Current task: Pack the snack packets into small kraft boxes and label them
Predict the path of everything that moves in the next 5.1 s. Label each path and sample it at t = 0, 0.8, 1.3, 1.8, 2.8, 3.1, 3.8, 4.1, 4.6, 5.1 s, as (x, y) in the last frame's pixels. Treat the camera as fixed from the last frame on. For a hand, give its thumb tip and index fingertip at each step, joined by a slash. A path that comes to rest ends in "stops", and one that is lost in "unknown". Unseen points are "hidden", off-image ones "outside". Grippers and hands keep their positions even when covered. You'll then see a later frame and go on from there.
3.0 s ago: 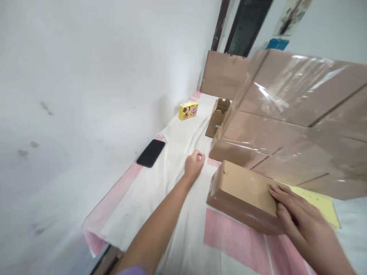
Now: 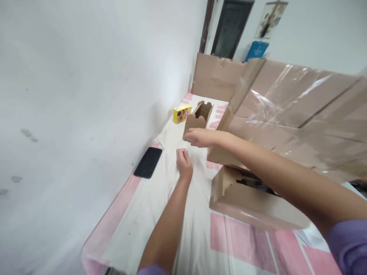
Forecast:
kraft box with plain flaps: (252, 199) (231, 189) (224, 189) (221, 187) (221, 186) (221, 186) (218, 185) (218, 186) (216, 190) (218, 190)
small blue-edged label sticker: hidden (311, 205) (290, 208) (289, 209) (288, 212) (282, 211) (278, 210) (282, 211) (280, 211) (290, 212)
left hand: (186, 150)/(188, 153) (262, 194)/(273, 177) (261, 186)/(263, 175) (262, 190)/(262, 189) (262, 191)/(261, 190) (263, 192)/(262, 192) (259, 191)/(259, 191) (256, 189)/(256, 188) (251, 189)/(256, 187) (253, 188)/(257, 188)
right hand: (192, 142)/(186, 140) (318, 209)/(313, 215) (297, 212)/(299, 222) (283, 215)/(281, 217) (295, 219)/(287, 215) (290, 228)/(281, 215) (284, 224)/(277, 207) (289, 222)/(285, 209) (290, 225)/(283, 219) (298, 231)/(293, 220)

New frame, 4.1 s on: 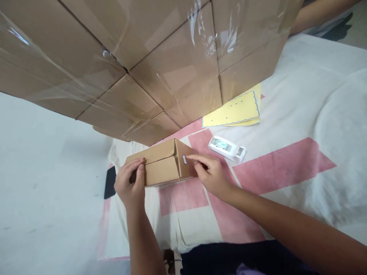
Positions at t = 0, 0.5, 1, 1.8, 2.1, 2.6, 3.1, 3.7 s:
right hand: (196, 163)/(184, 157) (195, 167)/(184, 167) (194, 171)/(182, 167) (193, 168)/(183, 159) (194, 167)/(184, 162) (194, 167)/(185, 165) (193, 168)/(185, 165) (190, 172)/(184, 156)

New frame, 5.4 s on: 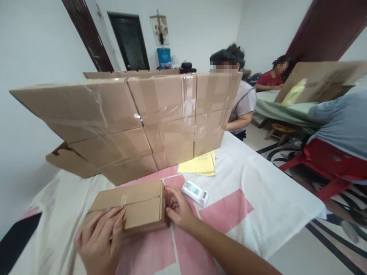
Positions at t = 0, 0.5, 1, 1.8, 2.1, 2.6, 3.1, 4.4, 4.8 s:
kraft box with plain flaps: (131, 210) (130, 204) (131, 211) (131, 213) (131, 213) (132, 213) (131, 216) (137, 218) (140, 212)
right hand: (167, 212)/(164, 190) (167, 213)/(164, 190) (167, 211)/(164, 190) (167, 207)/(164, 188) (166, 207)/(164, 188) (167, 206)/(165, 188) (170, 200)/(167, 185) (158, 194)/(154, 196) (160, 195)/(155, 200)

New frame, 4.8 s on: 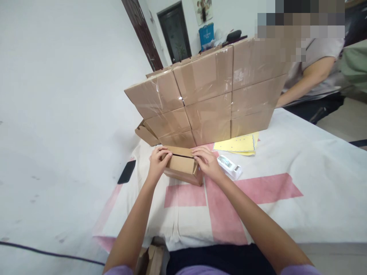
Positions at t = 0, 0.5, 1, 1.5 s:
left hand: (170, 153)/(171, 154) (172, 153)/(173, 153) (175, 152)/(175, 152) (177, 152)/(174, 147)

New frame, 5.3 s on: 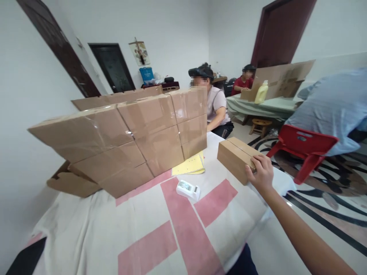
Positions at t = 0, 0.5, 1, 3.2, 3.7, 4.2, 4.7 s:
kraft box with plain flaps: (238, 159) (223, 138) stops
kraft box with notched flaps: (72, 182) (72, 182) (72, 182) (120, 245) (124, 250) (129, 244) (143, 252)
yellow snack packet: hidden hidden (14, 194) (131, 200) (131, 203) (74, 195) (108, 256)
right hand: (246, 166)/(249, 161) (214, 141)/(222, 139) (118, 199)/(116, 197) (163, 244)/(142, 242) (160, 239)/(150, 243) (162, 244)/(150, 247) (164, 250)/(151, 253)

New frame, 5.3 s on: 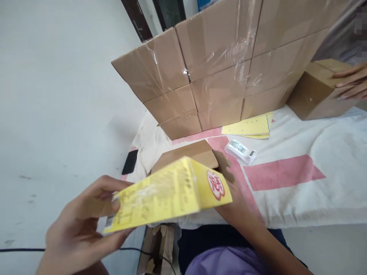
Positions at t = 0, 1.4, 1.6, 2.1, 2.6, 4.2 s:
kraft box with notched flaps: hidden (188, 184) (188, 182) (192, 185) (204, 195) (206, 196)
yellow snack packet: (169, 195) (186, 169) (188, 167) (191, 170) (200, 177) hidden
left hand: (125, 210)/(120, 208) (167, 182)/(168, 174) (168, 180)/(169, 173) (171, 182)/(170, 173) (181, 191)/(180, 178) (203, 209)/(196, 179)

